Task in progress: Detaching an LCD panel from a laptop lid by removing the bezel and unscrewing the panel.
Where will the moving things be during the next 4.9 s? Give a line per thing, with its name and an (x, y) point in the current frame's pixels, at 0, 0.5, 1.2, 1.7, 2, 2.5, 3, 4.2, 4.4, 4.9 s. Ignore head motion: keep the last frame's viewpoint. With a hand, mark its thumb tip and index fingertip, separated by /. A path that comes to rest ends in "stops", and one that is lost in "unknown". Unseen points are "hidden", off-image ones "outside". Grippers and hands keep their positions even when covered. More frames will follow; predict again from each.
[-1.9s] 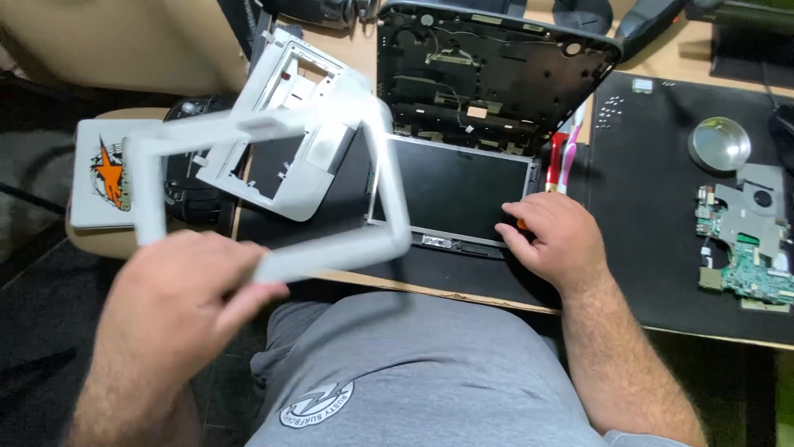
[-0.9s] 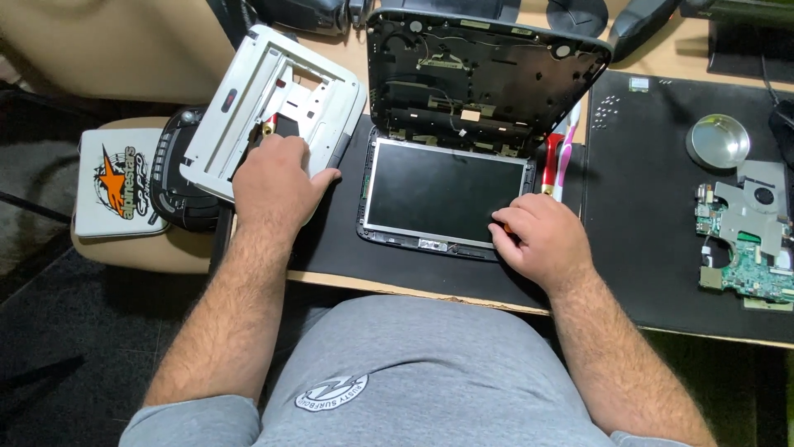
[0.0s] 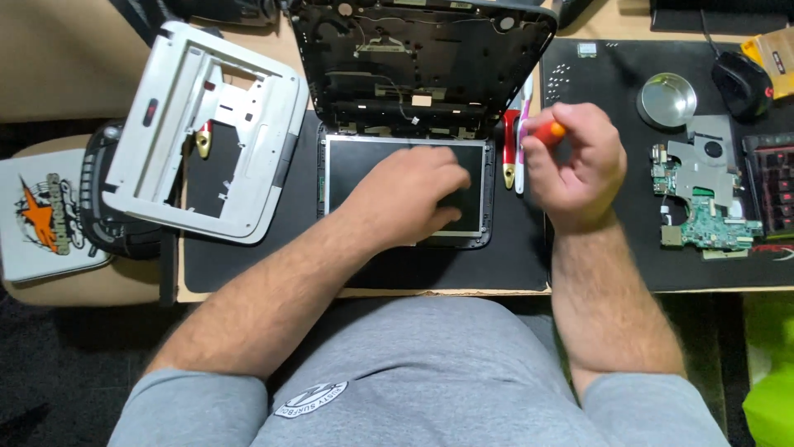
red and orange screwdriver: (546, 133) (520, 130) (516, 132) (516, 132) (515, 134) (511, 130) (510, 138) (508, 137) (516, 133) (517, 133)
left hand: (455, 215)/(456, 190) (448, 200)/(448, 167) (449, 202)/(448, 170) (450, 201)/(448, 171) (450, 201)/(448, 171) (451, 200)/(449, 167) (475, 183)/(479, 140) (506, 150)/(497, 142) (505, 151)/(500, 150) (507, 149)/(505, 148)
right hand: (519, 141)/(552, 111) (505, 130)/(528, 107) (502, 133)/(527, 113) (502, 133)/(524, 115) (501, 133)/(523, 115) (507, 130)/(521, 110) (504, 140)/(510, 119) (498, 145)/(509, 123) (514, 134)/(512, 116) (516, 134)/(516, 117)

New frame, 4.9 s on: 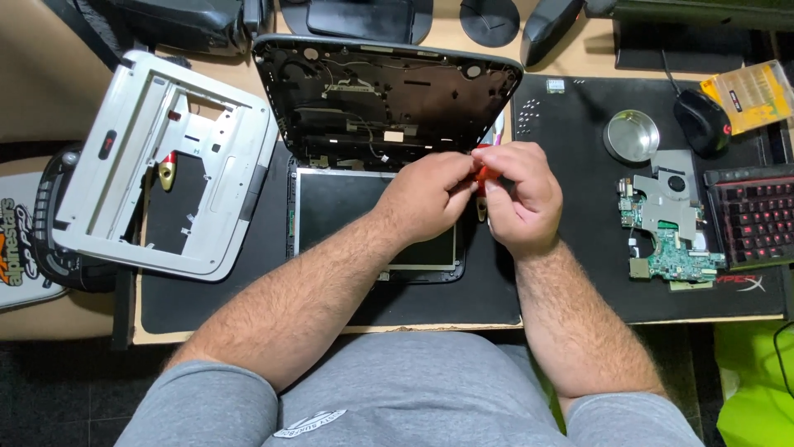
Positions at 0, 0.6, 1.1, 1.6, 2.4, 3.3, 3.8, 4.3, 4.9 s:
red and orange screwdriver: (483, 173) (482, 174) (479, 174) (485, 171) (492, 168) (496, 169) (498, 170) (493, 170) (516, 182)
left hand: (476, 184)/(475, 182) (475, 183)/(478, 172) (472, 186)/(482, 155) (456, 180)/(474, 149) (411, 227)/(407, 208) (413, 221)/(412, 202) (413, 219)/(412, 201) (412, 219)/(413, 201) (413, 226)/(408, 206)
right hand: (482, 173)/(481, 157) (482, 177)/(481, 157) (473, 176)/(481, 156) (470, 169)/(484, 150) (476, 169)/(498, 135) (487, 170)/(506, 145) (489, 169)/(507, 146) (483, 170)/(498, 147) (500, 182)/(498, 172)

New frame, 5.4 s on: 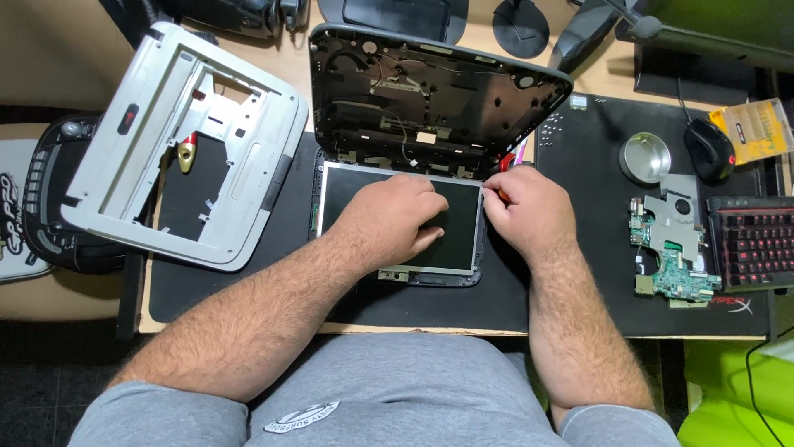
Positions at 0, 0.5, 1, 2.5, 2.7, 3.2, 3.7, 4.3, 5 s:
red and orange screwdriver: hidden hidden hidden (546, 180) (524, 177) (539, 181) (508, 201) (489, 231) hidden
left hand: (440, 232)/(435, 213) (440, 232)/(436, 214) (439, 232)/(435, 213) (439, 234)/(435, 213) (438, 234)/(433, 213) (447, 224)/(449, 200) (449, 213)/(452, 210) (455, 220)/(455, 226) (454, 217)/(461, 217)
right hand: (484, 189)/(489, 185) (482, 190)/(488, 189) (484, 195)/(483, 188) (551, 176)/(567, 168) (523, 172)/(537, 163) (551, 177)/(566, 166) (526, 203)/(537, 189) (458, 224)/(458, 216) (461, 221)/(461, 216)

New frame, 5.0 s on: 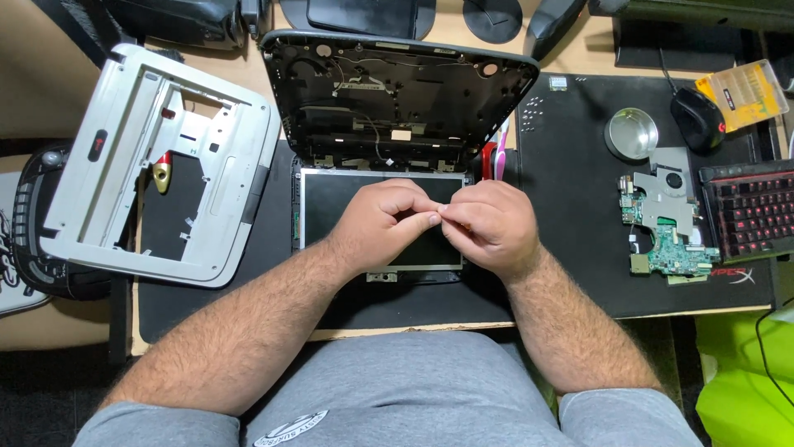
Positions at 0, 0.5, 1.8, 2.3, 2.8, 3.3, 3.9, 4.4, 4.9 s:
red and orange screwdriver: hidden hidden (617, 74) (553, 160) (339, 270) (301, 268) (284, 284) (279, 278) (288, 281)
left hand: (434, 213)/(442, 213) (435, 221)/(442, 213) (439, 236)/(439, 227) (431, 217)/(434, 212) (282, 241)/(288, 220) (293, 278)/(288, 265) (295, 282)/(288, 264) (296, 265)/(294, 268) (301, 274)/(302, 279)
right hand: (441, 217)/(440, 212) (531, 144)/(522, 149) (600, 79)/(597, 79) (556, 173)/(585, 118) (326, 285)/(316, 259) (287, 277)/(278, 259) (272, 280)/(258, 276) (284, 276)/(254, 269) (286, 278)/(255, 269)

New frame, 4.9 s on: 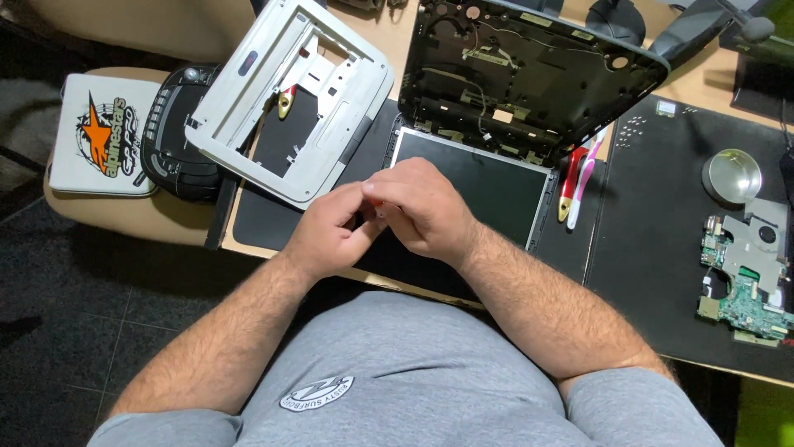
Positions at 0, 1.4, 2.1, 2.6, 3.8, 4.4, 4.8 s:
red and orange screwdriver: (378, 209) (376, 211) (377, 212) (378, 212) (388, 199) (396, 196) hidden
tiny metal screw: hidden hidden hidden hidden hidden (376, 210) (394, 196)
left hand: (381, 214)/(381, 219) (376, 209)/(371, 218) (378, 210)/(376, 216) (373, 215)/(374, 196) (369, 218)/(370, 210) (370, 210)/(371, 210) (392, 192)/(398, 197)
right hand: (376, 206)/(356, 188) (375, 213)/(355, 195) (374, 221)/(367, 212) (378, 209)/(371, 196) (385, 202)/(370, 181) (390, 201)/(383, 179) (394, 204)/(393, 196)

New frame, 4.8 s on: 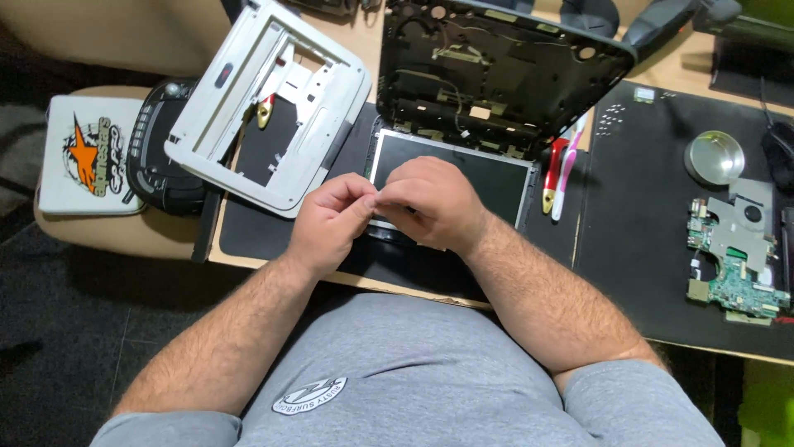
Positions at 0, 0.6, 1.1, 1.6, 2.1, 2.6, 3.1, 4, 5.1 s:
red and orange screwdriver: hidden hidden hidden (653, 125) (702, 102) (687, 98) (689, 97) (538, 161) (388, 116)
left hand: (375, 195)/(381, 200) (372, 194)/(379, 199) (372, 196)/(379, 188) (385, 212)/(386, 213) (388, 215)/(390, 215) (390, 217)/(392, 215) (390, 217)/(392, 215) (374, 206)/(372, 192) (370, 143)/(368, 143)
right hand: (376, 206)/(375, 199) (378, 195)/(374, 187) (378, 194)/(378, 188) (625, 112)/(621, 117) (690, 103)/(681, 107) (670, 103)/(670, 105) (670, 103)/(670, 102) (534, 160)/(524, 144) (390, 120)/(380, 98)

